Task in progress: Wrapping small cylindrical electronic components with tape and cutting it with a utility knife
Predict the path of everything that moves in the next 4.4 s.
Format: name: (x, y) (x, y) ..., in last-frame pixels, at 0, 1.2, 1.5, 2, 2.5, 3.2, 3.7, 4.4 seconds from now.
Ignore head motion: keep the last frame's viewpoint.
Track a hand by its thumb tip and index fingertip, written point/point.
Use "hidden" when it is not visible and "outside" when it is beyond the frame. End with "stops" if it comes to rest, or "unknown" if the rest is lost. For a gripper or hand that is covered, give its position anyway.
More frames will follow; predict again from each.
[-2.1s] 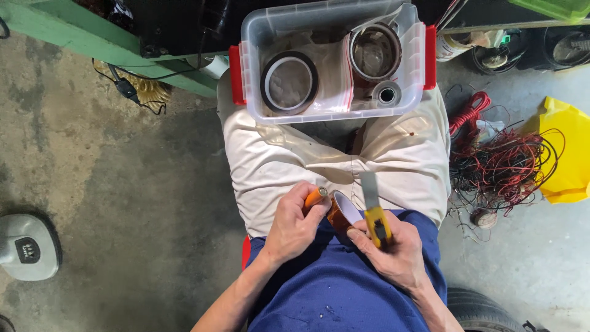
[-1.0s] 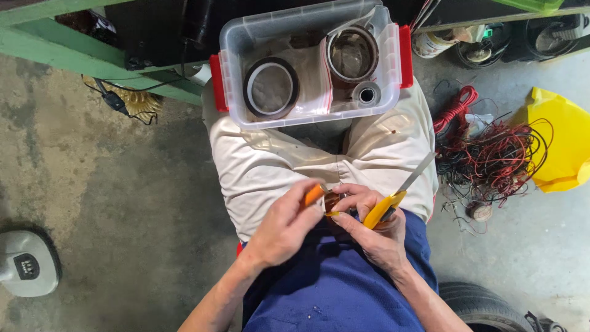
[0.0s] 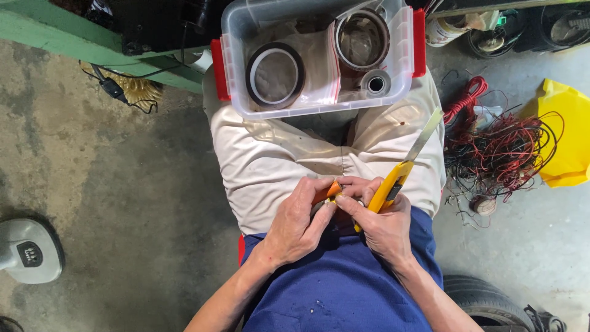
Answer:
orange cylindrical battery cell: (328, 191) (323, 193) (322, 196) (345, 190) (358, 201) (344, 194) (332, 188) (332, 187)
amber tape roll: (342, 216) (341, 214) (342, 217) (353, 216) (363, 222) (357, 228) (348, 226) (350, 226)
yellow utility knife: (395, 181) (389, 171) (386, 178) (405, 183) (420, 200) (382, 180) (359, 173) (358, 179)
left hand: (334, 203)/(336, 179) (329, 196)/(326, 186) (328, 199)/(326, 186) (352, 200)/(357, 178) (366, 212)/(365, 193) (346, 200)/(348, 191) (335, 192)/(338, 186) (330, 184)/(338, 181)
right hand: (336, 196)/(370, 209) (333, 195)/(346, 197) (333, 206)/(363, 207) (356, 192)/(385, 209) (366, 202)/(393, 221) (342, 208)/(363, 201) (341, 203)/(349, 196) (337, 198)/(343, 200)

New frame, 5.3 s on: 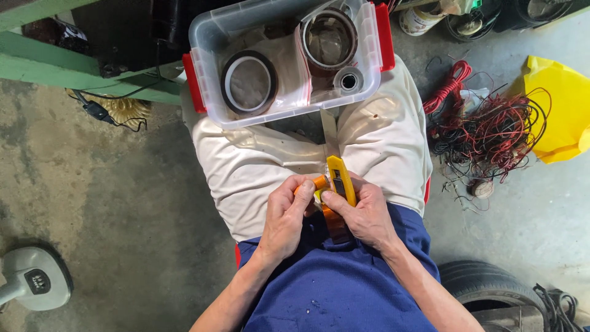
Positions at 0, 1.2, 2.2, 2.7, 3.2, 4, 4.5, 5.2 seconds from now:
orange cylindrical battery cell: (312, 186) (312, 197) (312, 195) (313, 196) (306, 192) (313, 191) (320, 188) (333, 178)
amber tape roll: (335, 221) (330, 222) (331, 222) (330, 223) (325, 215) (332, 212) (328, 214) (342, 210)
yellow utility knife: (339, 175) (331, 177) (332, 174) (331, 178) (329, 177) (347, 167) (391, 187) (390, 240)
left hand: (313, 180)/(325, 182) (311, 182)/(314, 215) (302, 192)/(315, 191) (309, 198)/(310, 199) (301, 195)/(309, 205) (317, 202)/(316, 199) (325, 194)/(322, 192) (332, 181)/(322, 183)
right hand: (318, 195)/(324, 200) (315, 194)/(321, 195) (317, 206)/(321, 199) (316, 203)/(321, 203) (320, 220)/(321, 193) (319, 203)/(327, 188) (371, 195)/(362, 183) (399, 266)/(398, 238)

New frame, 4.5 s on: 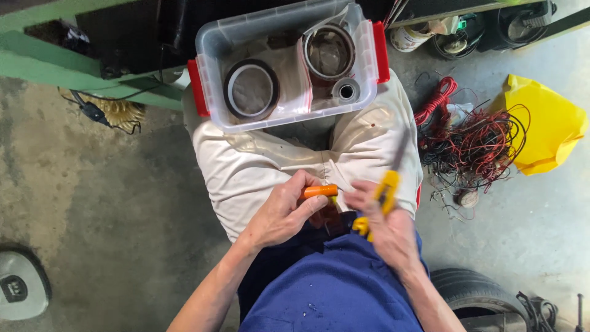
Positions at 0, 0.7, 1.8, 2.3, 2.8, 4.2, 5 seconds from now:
orange cylindrical battery cell: (319, 191) (331, 181) (325, 171) (324, 170) (332, 172) (295, 176) (303, 195)
amber tape roll: (326, 216) (339, 212) (339, 211) (339, 214) (342, 212) (331, 207) (329, 205)
yellow utility knife: (385, 192) (386, 242) (422, 219) (361, 143) (349, 159) (342, 202) (358, 191)
left hand: (324, 197)/(320, 195) (331, 185)/(320, 186) (324, 175)/(321, 181) (323, 174)/(328, 184) (329, 174)/(333, 189) (285, 170)/(308, 177) (323, 202)/(315, 208)
right hand: (367, 199)/(358, 188) (394, 266)/(393, 239) (417, 244)/(432, 209) (342, 155)/(345, 151) (330, 177)/(334, 168) (327, 230)/(331, 207) (331, 214)/(340, 193)

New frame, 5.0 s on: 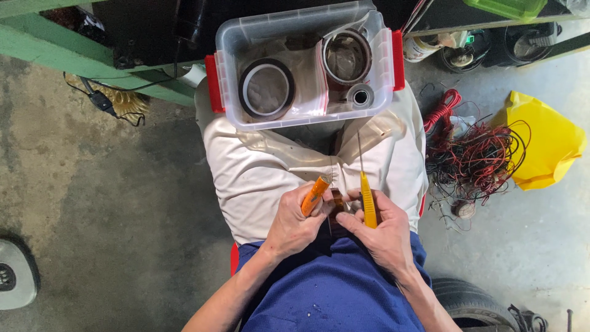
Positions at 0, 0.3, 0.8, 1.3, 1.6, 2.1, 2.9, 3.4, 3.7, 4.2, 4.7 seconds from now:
orange cylindrical battery cell: (314, 196) (306, 200) (300, 180) (319, 186) (327, 189) (329, 190) (330, 190) (333, 191) (335, 192) (334, 189) (340, 184)
yellow utility knife: (367, 195) (348, 198) (347, 199) (348, 188) (349, 189) (349, 187) (351, 184) (352, 184) (358, 178) (350, 179) (372, 171)
left hand: (333, 203)/(326, 209) (331, 214)/(321, 218) (303, 195)/(305, 201) (310, 194)/(314, 181) (316, 193)/(321, 182) (317, 195)/(323, 185) (317, 194)/(323, 184) (317, 194)/(324, 186) (315, 194)/(323, 187) (318, 187)/(326, 180) (341, 196)/(341, 174)
right hand: (339, 216)/(348, 195) (329, 213)/(334, 197) (328, 210)/(330, 209) (330, 206)/(333, 206) (328, 205)/(330, 204) (329, 201)/(332, 203) (329, 197)/(332, 201) (320, 195)/(328, 199) (327, 200)/(359, 173) (333, 200)/(337, 177) (344, 188)/(347, 183)

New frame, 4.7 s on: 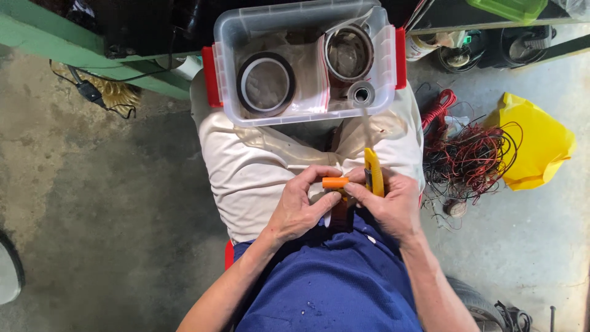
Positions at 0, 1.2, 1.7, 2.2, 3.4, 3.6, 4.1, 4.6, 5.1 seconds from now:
orange cylindrical battery cell: (339, 183) (344, 180) (346, 184) (348, 185) (350, 178) (349, 182) (355, 183) (351, 190) (351, 190)
amber tape roll: (338, 211) (342, 214) (342, 216) (341, 216) (343, 219) (345, 222) stops
yellow utility knife: (372, 170) (371, 170) (375, 167) (373, 173) (392, 173) (392, 175) (398, 179) (394, 187) (395, 188)
left hand: (340, 194)/(341, 172) (347, 187)/(349, 169) (348, 190)/(350, 175) (347, 191)/(349, 176) (352, 201)/(339, 164) (355, 203)/(339, 164) (357, 209)/(338, 172) (357, 208)/(342, 170) (355, 203)/(345, 173)
right hand: (344, 186)/(347, 181) (350, 185)/(354, 176) (354, 185)/(357, 179) (354, 186)/(355, 178) (361, 181)/(362, 176) (362, 184)/(361, 178) (365, 189)/(365, 180) (362, 195)/(363, 186) (363, 195)/(364, 186)

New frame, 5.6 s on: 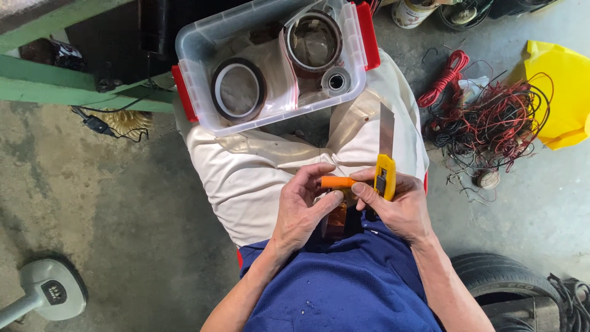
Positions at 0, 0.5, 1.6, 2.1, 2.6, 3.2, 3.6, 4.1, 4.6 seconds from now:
yellow utility knife: (384, 173) (384, 172) (383, 172) (366, 170) (365, 167) (370, 181) (369, 187) (376, 185) (379, 187)
left hand: (342, 192)/(332, 166) (342, 191)/(336, 170) (342, 189)/(335, 171) (342, 188)/(337, 173) (336, 194)/(336, 180) (335, 193)/(335, 179) (338, 195)/(336, 185) (330, 192)/(338, 186) (325, 193)/(335, 185)
right hand: (352, 187)/(351, 177) (350, 187)/(352, 176) (351, 185)/(353, 177) (345, 183)/(349, 176) (344, 180)/(346, 188) (349, 194)/(348, 181) (347, 195)/(347, 189) (348, 193)/(349, 182) (351, 195)/(352, 187)

